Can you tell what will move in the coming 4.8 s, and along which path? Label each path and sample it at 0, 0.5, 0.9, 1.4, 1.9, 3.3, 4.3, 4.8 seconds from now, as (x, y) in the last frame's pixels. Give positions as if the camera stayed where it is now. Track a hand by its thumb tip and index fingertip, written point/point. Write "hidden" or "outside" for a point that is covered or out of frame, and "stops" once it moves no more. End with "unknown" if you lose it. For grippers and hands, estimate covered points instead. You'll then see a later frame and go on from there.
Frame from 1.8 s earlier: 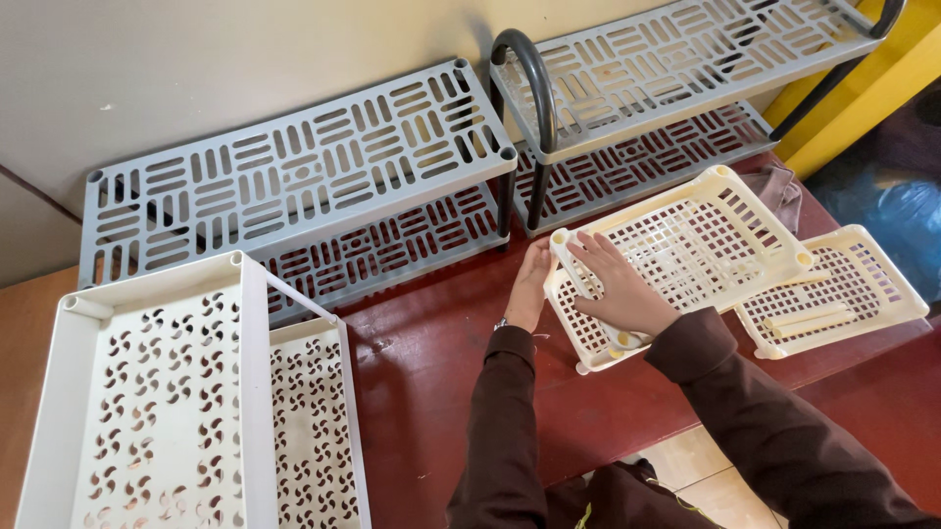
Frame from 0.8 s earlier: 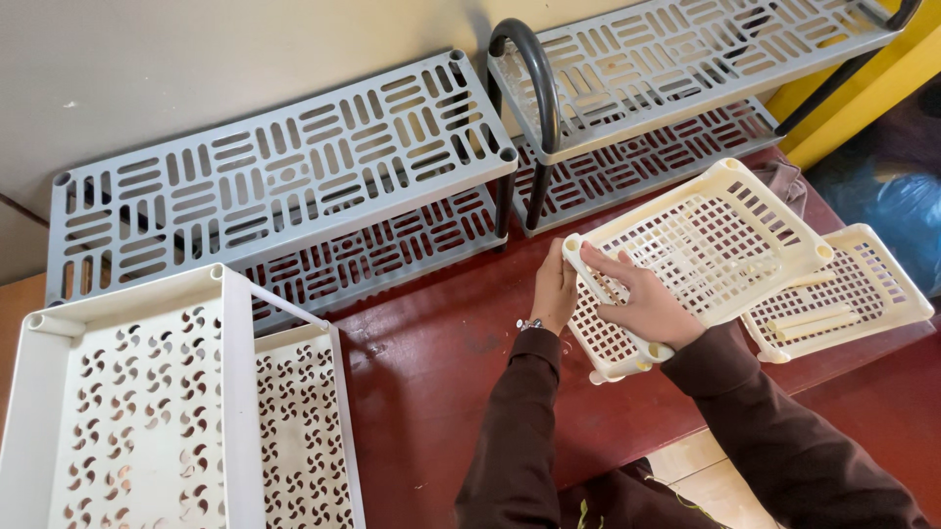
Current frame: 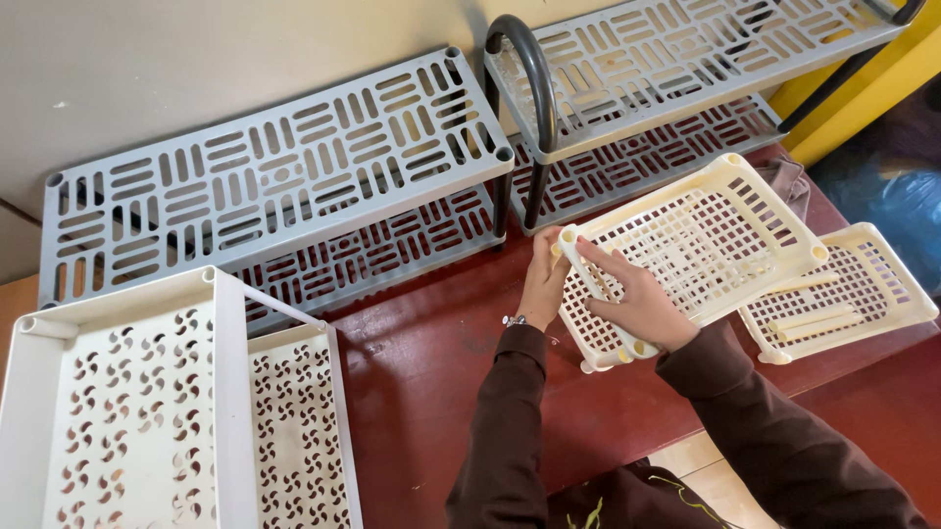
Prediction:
cream plastic lattice tray with corner post: (635, 306) (660, 310) stops
cream plastic rod: hidden hidden hidden hidden (814, 304) (829, 335) stops
left hand: (570, 254)/(560, 230) (664, 268)/(658, 227) (769, 325)/(764, 297) (730, 317)/(739, 292) (719, 315)/(730, 294) (704, 335)/(726, 316) (701, 330)/(726, 313) (708, 326)/(731, 308)
right hand: (589, 304)/(575, 243) (762, 239)/(756, 214) (843, 235)/(816, 230) (839, 251)/(788, 233) (833, 252)/(776, 230) (787, 212)/(765, 204) (746, 202)/(723, 204) (719, 180)/(693, 178)

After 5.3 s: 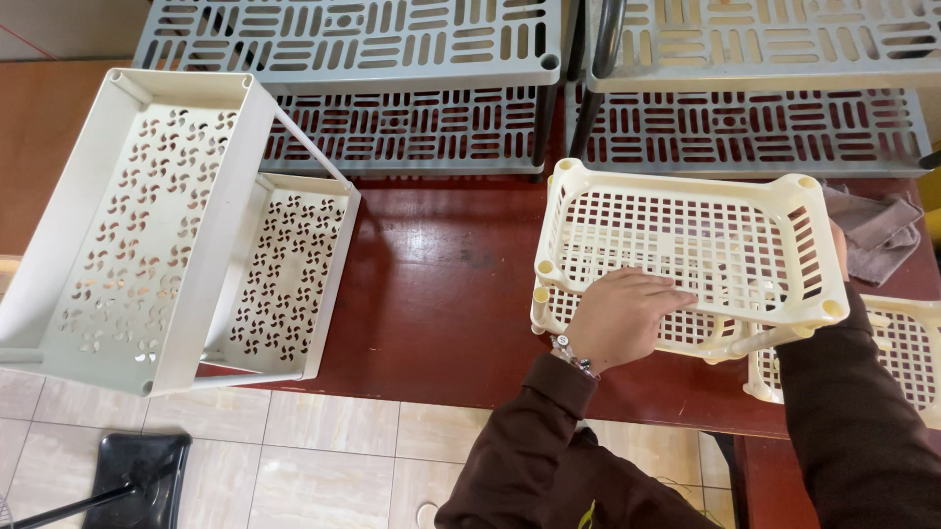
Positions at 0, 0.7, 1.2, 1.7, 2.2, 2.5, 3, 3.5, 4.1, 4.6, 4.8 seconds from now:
cream plastic lattice tray: (687, 242) (690, 238) (695, 243) (698, 243) (706, 238) (743, 230) (877, 304) outside (878, 356) (843, 352) (841, 351)
left hand: (656, 309)/(687, 298) (660, 305)/(693, 292) (665, 317)/(700, 302) (666, 316)/(698, 304) (678, 320)/(705, 302) (685, 284)/(703, 251) (725, 299)/(714, 246) (922, 398)/(893, 317) (823, 388)/(805, 343) (787, 383)/(774, 343) (791, 382)/(777, 342)
right hand: (778, 174)/(751, 167) (773, 168)/(743, 167) (776, 168)/(746, 169) (786, 170)/(753, 173) (829, 245)/(821, 219) (887, 238)/(873, 210) outside outside outside outside outside

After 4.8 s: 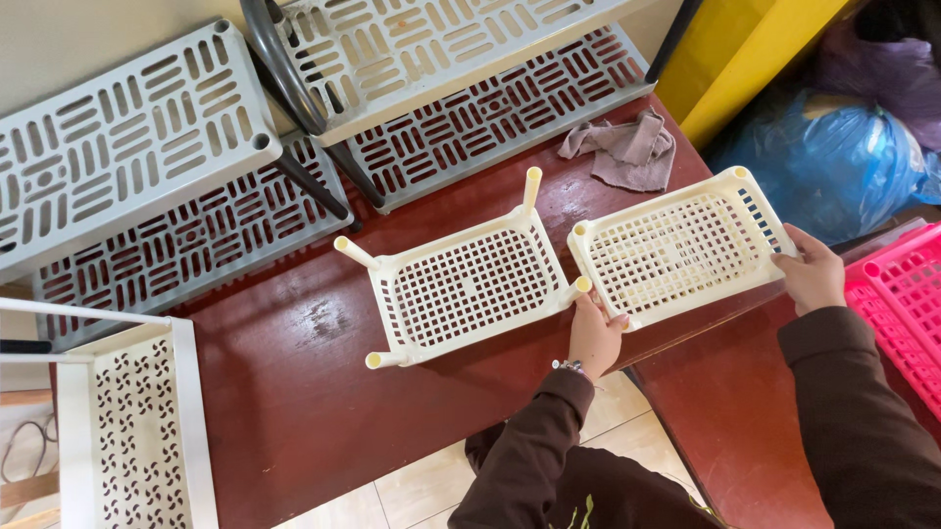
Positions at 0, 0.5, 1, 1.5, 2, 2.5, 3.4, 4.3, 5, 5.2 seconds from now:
cream plastic lattice tray with corner post: (468, 285) (468, 285) (468, 285) (468, 285) (468, 285) (479, 287) stops
cream plastic rod: (387, 359) (387, 359) (387, 359) (387, 359) (389, 358) (402, 352) stops
left hand: (625, 316)/(602, 285) (630, 318)/(603, 289) (609, 348)/(583, 303) (435, 351)/(420, 310) (361, 386)/(345, 344) (357, 380)/(361, 358) (370, 376)/(371, 354) (374, 378)/(366, 357) (371, 373)/(355, 368) (368, 385)/(362, 359)
right hand: (774, 254)/(786, 226) (780, 251)/(811, 226) (701, 220)/(709, 202) (495, 293)/(486, 268) (409, 379)/(395, 338) (412, 370)/(398, 332) (418, 363)/(405, 330) (418, 360)/(410, 331) (425, 360)/(416, 332) (416, 371)/(409, 333)

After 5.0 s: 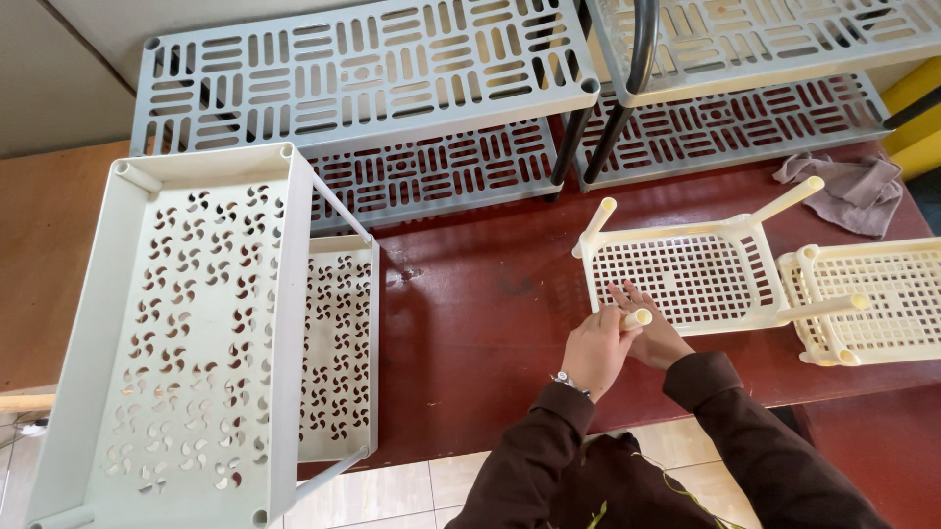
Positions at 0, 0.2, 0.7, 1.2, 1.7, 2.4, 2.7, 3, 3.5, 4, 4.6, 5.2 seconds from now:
cream plastic rod: (635, 319) (632, 322) (634, 318) (633, 323) (634, 322) (636, 292) (611, 283) (647, 292) (864, 308) (933, 320) (877, 272) (877, 272)
left hand: (640, 327)/(623, 318) (632, 337)/(628, 312) (633, 333)/(624, 318) (625, 335)/(631, 316) (640, 333)/(622, 316) (658, 310)/(627, 298) (628, 299)/(614, 289) (667, 296)/(653, 281) (829, 300)/(818, 283) (847, 323)/(829, 289) (844, 320)/(838, 298) (846, 320)/(845, 299)
right hand: (612, 336)/(605, 307) (607, 343)/(603, 306) (607, 343)/(601, 306) (607, 348)/(602, 309) (606, 340)/(601, 302) (609, 342)/(607, 323) (619, 346)/(615, 300) (672, 318)/(660, 285) (874, 332)/(857, 299) outside (874, 333)/(860, 306) (764, 330)/(762, 310)

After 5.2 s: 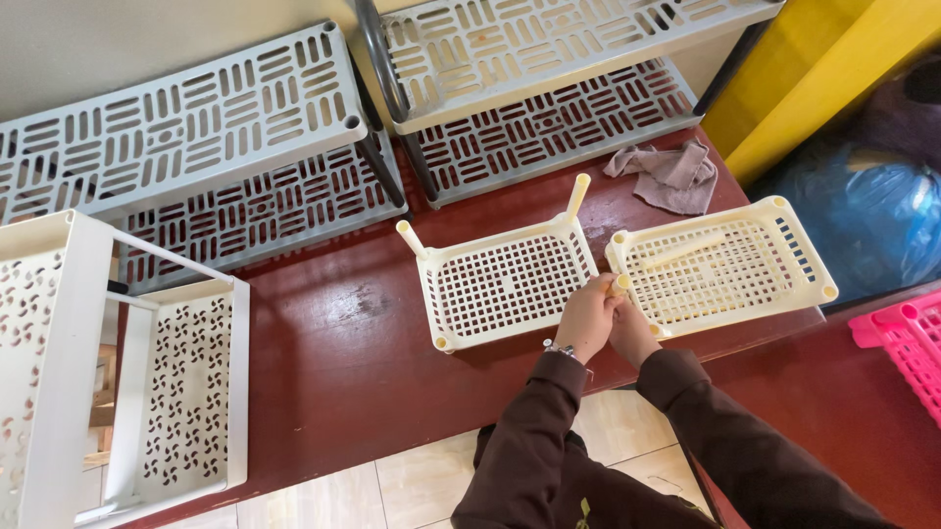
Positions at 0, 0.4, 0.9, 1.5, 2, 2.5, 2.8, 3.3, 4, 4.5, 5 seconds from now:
cream plastic rod: (617, 287) (617, 286) (616, 286) (610, 281) (612, 280) (611, 279) (612, 281) (609, 282) (599, 240) (657, 261) (724, 293)
left hand: (619, 295)/(618, 276) (611, 295)/(614, 280) (612, 299)/(617, 276) (615, 292)/(602, 281) (605, 291)/(610, 274) (611, 294)/(607, 272) (610, 295)/(606, 283) (609, 297)/(600, 282) (601, 263)/(593, 253) (647, 300)/(645, 267) (690, 317)/(680, 273)
right hand: (597, 313)/(595, 294) (602, 318)/(603, 313) (593, 317)/(594, 289) (591, 318)/(596, 309) (590, 318)/(591, 300) (592, 318)/(591, 300) (590, 318)/(590, 301) (591, 320)/(593, 306) (583, 311)/(594, 276) (676, 266)/(694, 236) (764, 277)/(777, 263)

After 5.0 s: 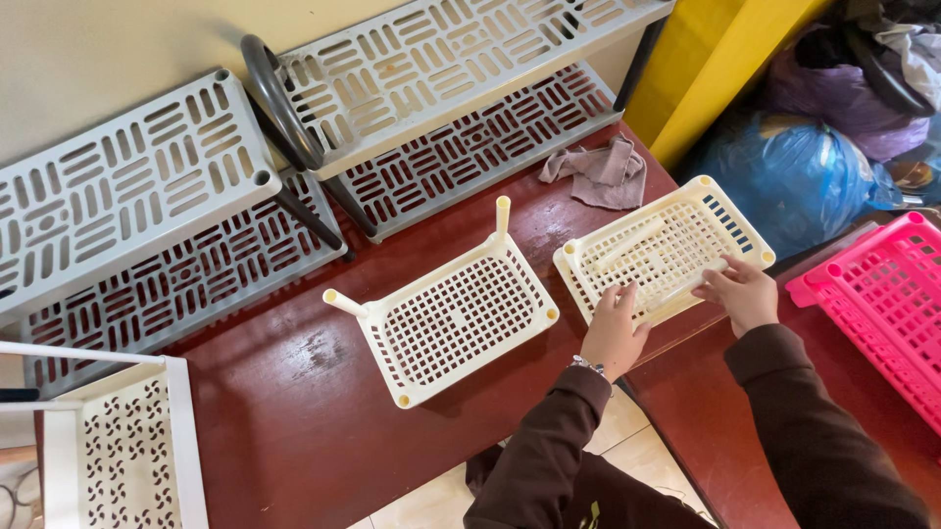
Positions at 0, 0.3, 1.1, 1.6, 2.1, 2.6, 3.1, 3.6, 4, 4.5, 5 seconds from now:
cream plastic rod: (629, 244) (629, 244) (680, 261) (683, 285) stops
cream plastic rod: (675, 295) (671, 272) (688, 277) (681, 300) (681, 300) (681, 300) (681, 300) (681, 300) hidden hidden hidden
cream plastic rod: (503, 220) (503, 220) (503, 220) (503, 220) (507, 217) (509, 218) (515, 215) (538, 233) (653, 259) (695, 289) (690, 294)
left hand: (647, 325)/(631, 282) (639, 307)/(625, 269) (655, 296)/(661, 280) (522, 236)/(486, 210) (511, 219)/(504, 207) (518, 217)/(500, 214) (526, 220)/(505, 212) (546, 222)/(531, 207) (644, 283)/(629, 249) (659, 324)/(663, 300) (662, 324)/(661, 297)
right hand: (708, 271)/(718, 254) (719, 280)/(728, 265) (722, 276)/(721, 261) (564, 286)/(557, 261) (520, 278)/(516, 243) (523, 279)/(516, 242) (525, 279)/(519, 243) (555, 264)/(553, 230) (642, 274)/(675, 216) (714, 275)/(729, 254) (716, 271)/(726, 248)

